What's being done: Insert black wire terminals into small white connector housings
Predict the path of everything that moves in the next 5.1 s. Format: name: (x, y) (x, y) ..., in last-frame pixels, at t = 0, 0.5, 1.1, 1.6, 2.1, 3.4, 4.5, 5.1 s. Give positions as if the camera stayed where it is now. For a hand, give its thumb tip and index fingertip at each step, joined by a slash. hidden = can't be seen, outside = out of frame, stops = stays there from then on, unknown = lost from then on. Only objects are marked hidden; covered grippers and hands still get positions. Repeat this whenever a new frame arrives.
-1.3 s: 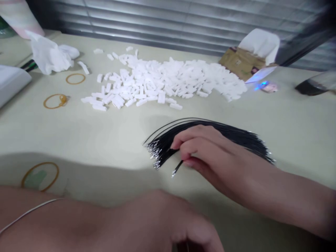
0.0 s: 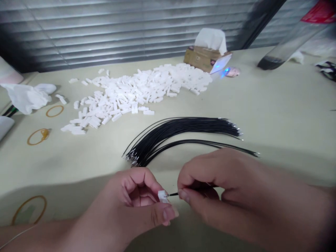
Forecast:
white connector housing: (163, 197) (164, 201) hidden hidden hidden (161, 196) (165, 205) (165, 208)
pair of black wires: (174, 195) (173, 197) hidden hidden hidden (171, 188) (174, 198) (172, 202)
single black wire: hidden hidden hidden hidden (140, 168) hidden (178, 204) (174, 205)
left hand: (181, 207)/(160, 200) (187, 221)/(156, 205) outside outside outside (181, 207)/(160, 200) (184, 225)/(162, 211) (188, 229)/(162, 212)
right hand: (189, 193)/(197, 211) (188, 198)/(196, 213) (164, 173)/(161, 176) (149, 161)/(148, 167) (147, 164)/(144, 169) unknown

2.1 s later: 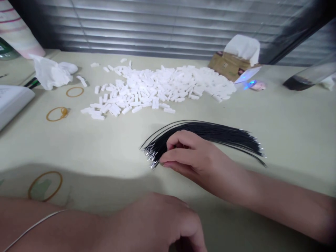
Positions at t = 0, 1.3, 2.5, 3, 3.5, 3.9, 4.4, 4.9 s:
white connector housing: hidden (191, 195) (195, 205) (194, 207) (203, 247) hidden hidden hidden
pair of black wires: hidden (203, 189) (205, 200) (201, 202) (232, 228) hidden hidden hidden
single black wire: (159, 163) hidden (203, 206) (195, 206) outside hidden hidden hidden
left hand: outside (219, 210)/(187, 199) (222, 229)/(189, 210) (226, 234)/(186, 210) outside/(192, 246) outside outside outside

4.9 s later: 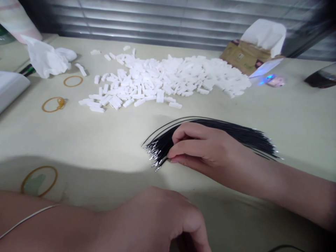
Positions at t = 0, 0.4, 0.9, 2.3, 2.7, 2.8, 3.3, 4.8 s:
white connector housing: hidden hidden hidden (206, 246) (194, 196) (194, 195) (203, 192) (202, 198)
pair of black wires: hidden hidden hidden (260, 245) (245, 187) (231, 184) (228, 175) (224, 182)
single black wire: hidden hidden hidden outside (243, 204) (228, 197) (225, 185) (219, 192)
small bunch of black wires: hidden hidden (164, 162) (207, 164) hidden (235, 218) (214, 203) (211, 210)
left hand: outside outside outside outside/(194, 240) (229, 219)/(194, 200) (230, 215)/(194, 198) (220, 198)/(205, 194) (218, 207)/(197, 199)
right hand: (174, 156)/(171, 161) (176, 158)/(171, 162) (173, 157)/(170, 159) (224, 147)/(216, 155) unknown

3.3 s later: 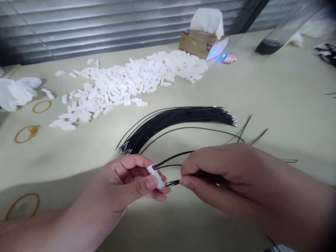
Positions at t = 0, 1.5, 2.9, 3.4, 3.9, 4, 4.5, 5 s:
white connector housing: (156, 176) (158, 182) (161, 189) (159, 186) (161, 186) (161, 186) (159, 184) (159, 184)
pair of black wires: (174, 156) (175, 163) (179, 165) (174, 166) (170, 172) (170, 172) (167, 170) (168, 169)
single black wire: (172, 165) (171, 172) (172, 178) (169, 176) hidden hidden hidden hidden
small bunch of black wires: (174, 183) (174, 189) (176, 194) (170, 193) (172, 193) (172, 193) (171, 189) (169, 191)
left hand: (167, 177)/(159, 177) (168, 184)/(156, 183) (168, 196)/(158, 188) (167, 192)/(158, 188) (171, 191)/(162, 187) (170, 191)/(161, 187) (169, 188)/(158, 184) (168, 188)/(159, 185)
right hand: (185, 176)/(198, 198) (186, 187)/(204, 205) (188, 196)/(212, 211) (181, 190)/(200, 207) (186, 192)/(201, 207) (186, 194)/(201, 208) (179, 193)/(187, 209) (173, 191)/(184, 207)

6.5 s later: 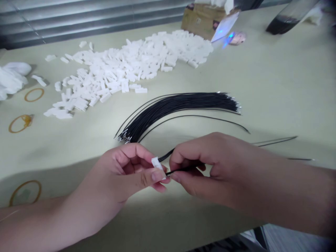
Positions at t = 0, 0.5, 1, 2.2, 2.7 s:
white connector housing: (158, 167) (158, 166) (157, 166) (160, 175) hidden
pair of black wires: (166, 155) (166, 155) (166, 159) (170, 153) (193, 226)
small bunch of black wires: (175, 171) (176, 172) (170, 175) (171, 179) hidden
left hand: (170, 169)/(158, 168) (168, 169)/(156, 169) (173, 176)/(157, 173) (174, 187)/(167, 183) unknown
right hand: (179, 176)/(179, 190) (174, 175)/(173, 185) (180, 174)/(184, 194) (178, 174)/(169, 190) unknown

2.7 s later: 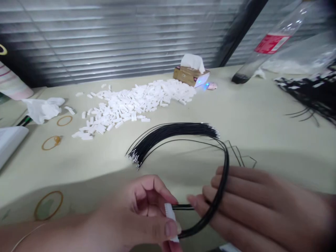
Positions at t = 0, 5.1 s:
white connector housing: (171, 220) (148, 173)
pair of black wires: (183, 207) (185, 167)
small bunch of black wires: (211, 213) (196, 190)
left hand: (190, 225)/(172, 206) (289, 192)/(311, 162)

